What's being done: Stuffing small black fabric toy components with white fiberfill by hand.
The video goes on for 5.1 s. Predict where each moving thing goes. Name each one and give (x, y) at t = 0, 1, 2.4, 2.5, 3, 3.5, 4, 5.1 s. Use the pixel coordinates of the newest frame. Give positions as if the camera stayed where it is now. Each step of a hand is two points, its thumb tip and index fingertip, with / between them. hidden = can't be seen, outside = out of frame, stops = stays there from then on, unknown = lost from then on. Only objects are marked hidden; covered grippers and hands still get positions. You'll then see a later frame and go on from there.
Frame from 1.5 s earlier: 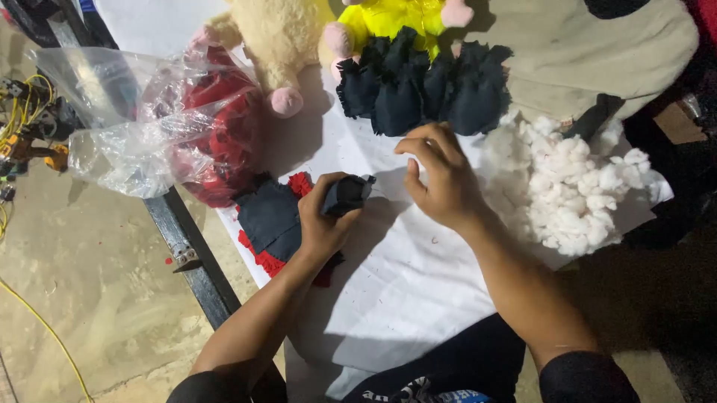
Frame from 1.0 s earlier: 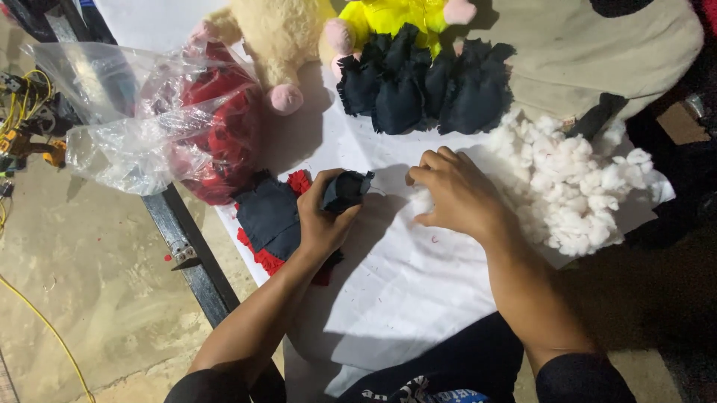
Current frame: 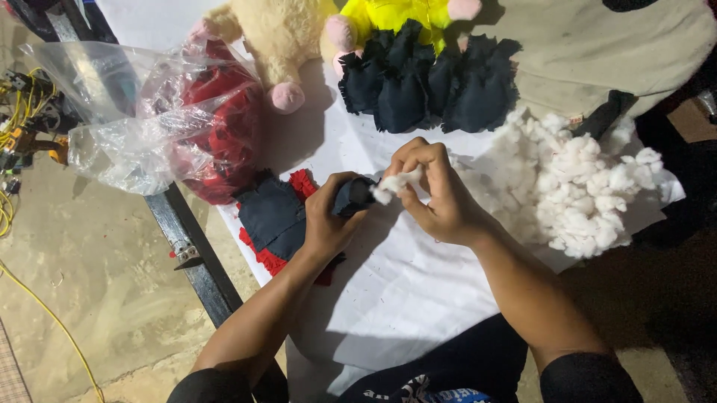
black fabric pouch: (353, 196) (351, 200) (348, 198) (348, 198) (351, 200) (356, 204) (353, 204) (355, 213)
white fiberfill tuft: (394, 185) (368, 192) (359, 193) (356, 192) (368, 181) hidden hidden hidden
left hand: (369, 206)/(357, 180) (370, 206)/(360, 179) (375, 207)/(356, 177) (371, 207)/(354, 177) (351, 221)/(357, 177) (326, 195)/(345, 184) (323, 209)/(340, 191) (334, 204)/(348, 199)
right hand: (400, 188)/(405, 174) (384, 190)/(379, 185) (371, 211)/(362, 183) (374, 195)/(368, 187) (364, 214)/(355, 193) (350, 220)/(351, 198) (346, 222)/(354, 212) (361, 227)/(377, 224)

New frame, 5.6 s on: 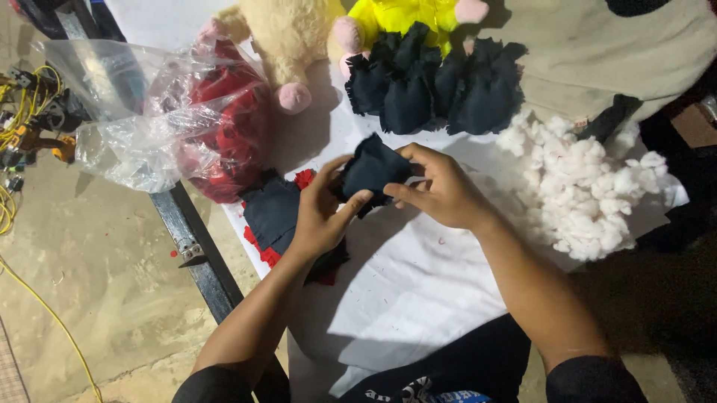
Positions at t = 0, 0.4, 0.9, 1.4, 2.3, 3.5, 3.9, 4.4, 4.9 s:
black fabric pouch: (374, 171) (375, 177) (369, 180) (362, 203) (360, 204) (364, 189) (365, 187) (365, 193) (362, 196)
white fiberfill tuft: hidden hidden hidden (452, 165) (452, 165) hidden (431, 151) (398, 172) (378, 181)
left hand: (367, 189)/(352, 153) (370, 193)/(359, 160) (371, 191)/(361, 158) (347, 180)/(354, 189) (337, 184)/(346, 176) (375, 200)/(368, 174) (375, 199)/(366, 170) (379, 203)/(372, 172) (380, 205)/(369, 174)
right hand: (387, 191)/(387, 174) (380, 185)/(384, 189) (379, 188)/(373, 170) (370, 215)/(380, 213) (365, 211)/(379, 213) (428, 178)/(420, 168) (426, 150)/(418, 135) (400, 179)/(402, 165) (383, 188)/(378, 180)

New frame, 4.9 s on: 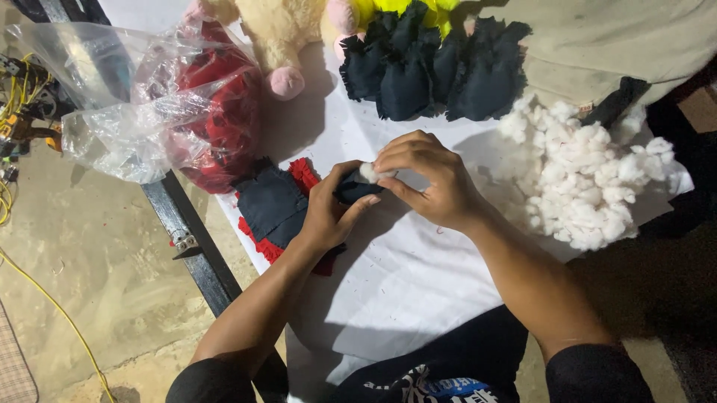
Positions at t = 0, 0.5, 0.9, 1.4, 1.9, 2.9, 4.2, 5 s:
black fabric pouch: (357, 187) (355, 187) (363, 187) (355, 197) (354, 193) (358, 199) (354, 195) (358, 201)
white fiberfill tuft: (372, 171) (368, 177) (379, 187) hidden hidden hidden hidden hidden
left hand: (376, 196)/(365, 164) (373, 194)/(363, 164) (349, 183)/(367, 169) (330, 178)/(353, 177) (322, 175)/(347, 175) (341, 175)/(354, 181) (329, 167)/(348, 173) (336, 174)/(352, 183)
right hand: (378, 179)/(372, 171) (368, 193)/(368, 180) (379, 194)/(372, 187) (364, 206)/(364, 200) (359, 206)/(358, 182) (372, 208)/(372, 208) (363, 217)/(385, 210) (365, 239)/(387, 226)

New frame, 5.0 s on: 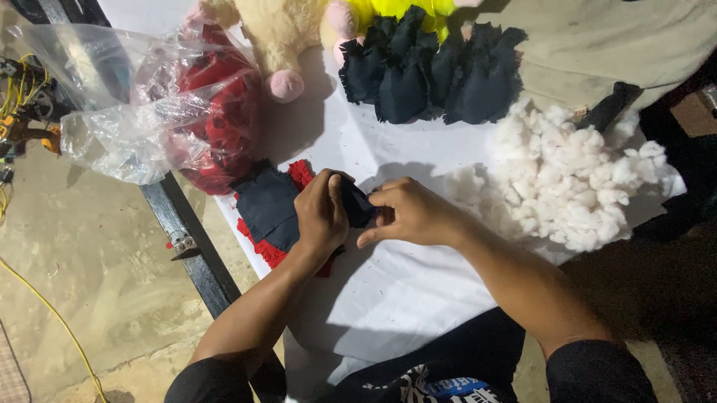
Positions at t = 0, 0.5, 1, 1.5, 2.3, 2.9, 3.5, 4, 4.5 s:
black fabric pouch: (356, 203) (358, 204) (355, 197) (357, 199) (357, 200) (361, 199) (353, 190) (363, 180) (356, 172)
left hand: (335, 175)/(350, 184) (340, 180)/(351, 188) (326, 173)/(346, 180) (331, 175)/(350, 181) (335, 177)/(347, 188) (340, 178)/(352, 183) (343, 190)/(347, 167) (374, 192)/(355, 159) (361, 185)/(348, 159)
right hand: (362, 240)/(385, 227) (367, 216)/(393, 226) (357, 217)/(348, 181) (364, 214)/(354, 198) (366, 217)/(361, 208) (364, 216)/(364, 204) (372, 198)/(372, 196) (379, 198)/(363, 173) (431, 188)/(440, 158)

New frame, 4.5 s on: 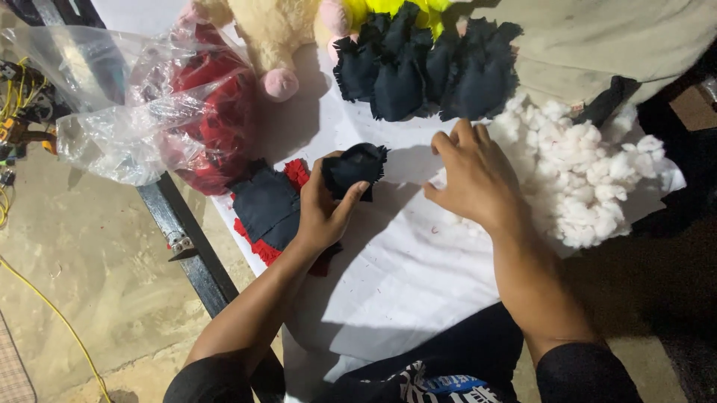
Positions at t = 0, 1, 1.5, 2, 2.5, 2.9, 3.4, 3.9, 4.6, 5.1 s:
black fabric pouch: (354, 170) (361, 176) (366, 177) (362, 178) (358, 181) (355, 180) (350, 185) (361, 189) (352, 188) (358, 194)
white fiberfill tuft: hidden (417, 166) (407, 170) (406, 166) (391, 173) (366, 180) (369, 176) (389, 172) (369, 176) (359, 182)
left hand: (359, 183)/(346, 157) (371, 186)/(361, 159) (370, 191)/(367, 160) (371, 192)/(367, 161) (373, 192)/(370, 160) (370, 192)/(363, 158) (350, 184)/(353, 170) (356, 186)/(356, 172) (342, 181)/(346, 172) (330, 183)/(342, 171)
right hand: (430, 186)/(438, 156) (413, 172)/(399, 153) (417, 141)/(407, 130) (390, 167)/(398, 164) (393, 168)/(373, 155) (369, 196)/(369, 176) (396, 173)/(373, 179) (375, 172)/(393, 162) (363, 182)/(362, 173) (354, 205)/(375, 198)

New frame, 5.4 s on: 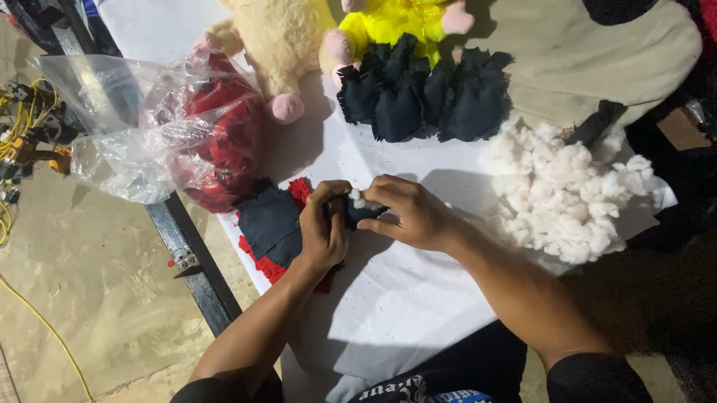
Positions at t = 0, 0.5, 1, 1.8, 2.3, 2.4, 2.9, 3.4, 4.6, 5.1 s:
white fiberfill tuft: (360, 199) (368, 203) (376, 207) hidden hidden hidden hidden hidden (380, 197) (376, 200)
left hand: (331, 203)/(342, 190) (332, 198)/(342, 192) (343, 198)/(349, 197) (348, 197)/(355, 192) (350, 197)/(357, 192) (350, 197)/(357, 192) (351, 197)/(359, 193) (352, 196)/(359, 192) (344, 192)/(349, 187) (346, 193)/(350, 185)
right hand: (357, 224)/(367, 208) (360, 220)/(352, 200) (381, 209)/(361, 205) (367, 220)/(364, 206) (368, 222)/(363, 207) (370, 222)/(363, 206) (370, 220)/(362, 206) (371, 220)/(360, 204) (392, 202)/(379, 183) (378, 189)/(382, 187)

